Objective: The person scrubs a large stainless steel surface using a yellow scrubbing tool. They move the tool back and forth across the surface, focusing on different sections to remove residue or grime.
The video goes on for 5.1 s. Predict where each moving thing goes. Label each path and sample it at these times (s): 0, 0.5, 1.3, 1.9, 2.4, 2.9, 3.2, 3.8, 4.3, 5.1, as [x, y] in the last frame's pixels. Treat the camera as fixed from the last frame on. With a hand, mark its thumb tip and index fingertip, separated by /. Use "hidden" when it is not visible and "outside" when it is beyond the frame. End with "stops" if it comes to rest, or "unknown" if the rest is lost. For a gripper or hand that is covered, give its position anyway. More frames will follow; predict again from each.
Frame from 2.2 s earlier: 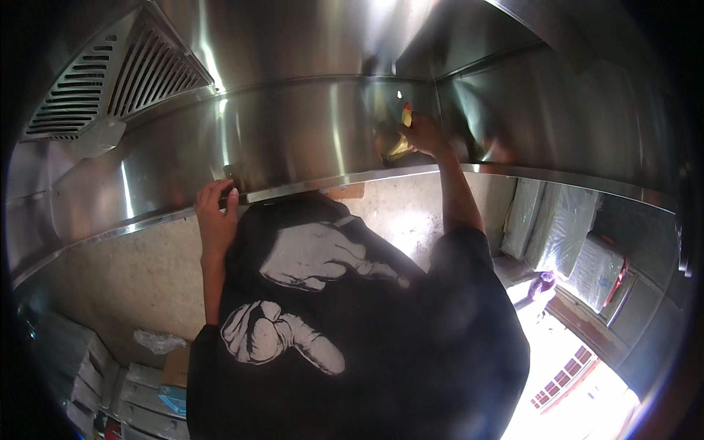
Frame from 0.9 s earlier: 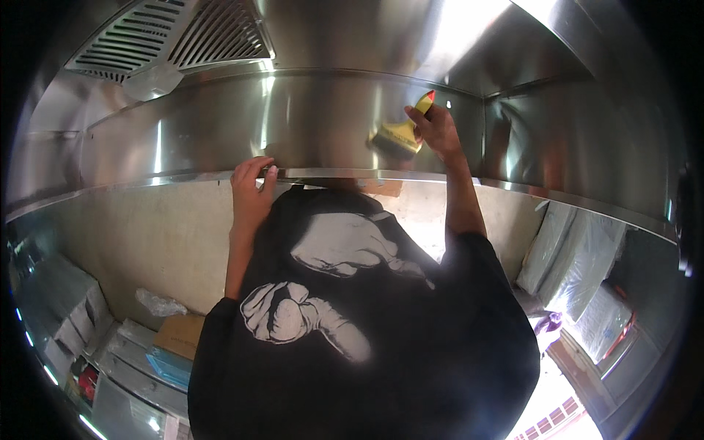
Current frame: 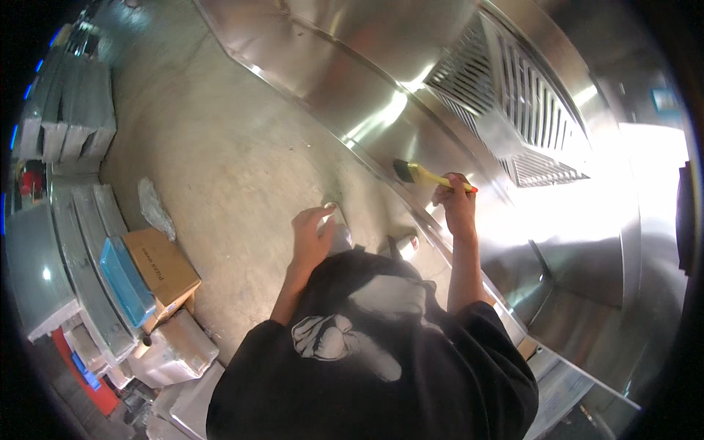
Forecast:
yellow brush with black bristles and red tip: [427, 176] [301, 48] [335, 81] [349, 77] [349, 54] [449, 153] [344, 89] [439, 158] [428, 185] [476, 192]
left hand: [330, 221]/[328, 212] [245, 259]/[250, 261] [228, 184]/[228, 184] [247, 165]/[249, 164] [242, 143]/[246, 143] [256, 142]/[259, 142] [259, 137]/[262, 136] [262, 171]/[265, 169] [263, 202]/[267, 199] [331, 222]/[330, 217]
right hand: [451, 175]/[443, 176] [308, 44]/[311, 45] [337, 70]/[338, 67] [354, 72]/[355, 77] [363, 56]/[361, 59] [457, 149]/[453, 152] [355, 90]/[355, 93] [447, 154]/[446, 155] [436, 183]/[434, 182] [486, 192]/[484, 191]

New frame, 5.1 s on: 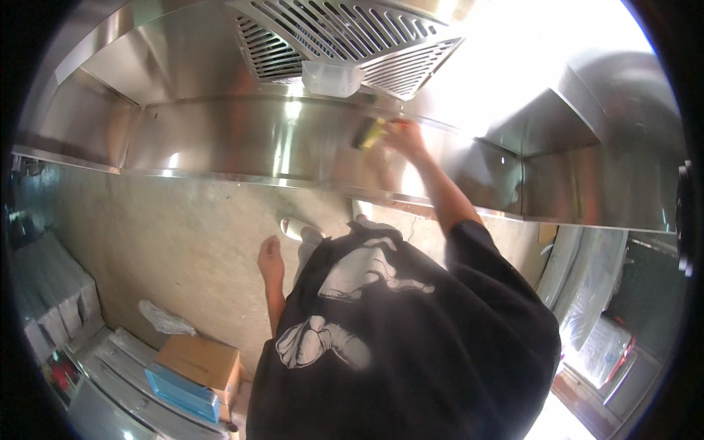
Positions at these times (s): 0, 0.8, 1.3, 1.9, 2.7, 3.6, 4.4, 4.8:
yellow brush with black bristles and red tip: [376, 131] [438, 142] [416, 131] [357, 150] [392, 165] [465, 182] [480, 160] [454, 144]
left hand: [275, 241]/[275, 237] [293, 235]/[292, 232] [283, 220]/[281, 216] [298, 217]/[297, 214] [307, 216]/[304, 211] [347, 223]/[344, 220] [407, 186]/[399, 183] [406, 186]/[395, 189]
right hand: [383, 125]/[384, 125] [442, 133]/[440, 137] [426, 125]/[423, 125] [366, 145]/[367, 141] [403, 164]/[400, 160] [469, 181]/[466, 181] [485, 150]/[483, 153] [464, 141]/[458, 139]

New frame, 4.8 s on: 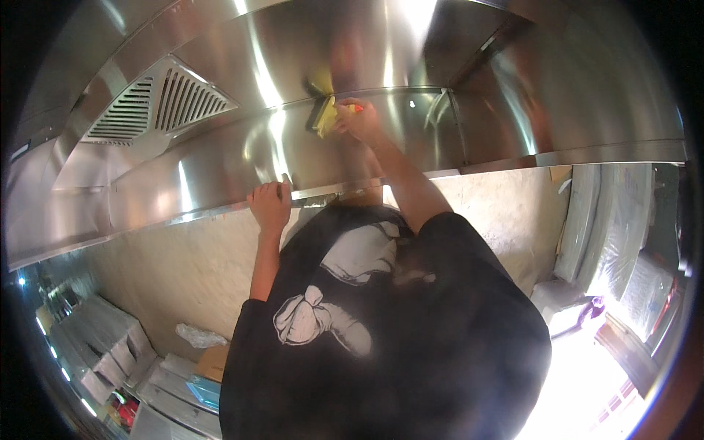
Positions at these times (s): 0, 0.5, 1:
yellow brush with black bristles and red tip: [330, 114] [371, 106] [411, 103]
right hand: [340, 105]/[337, 106] [387, 103]/[383, 102] [417, 105]/[416, 105]

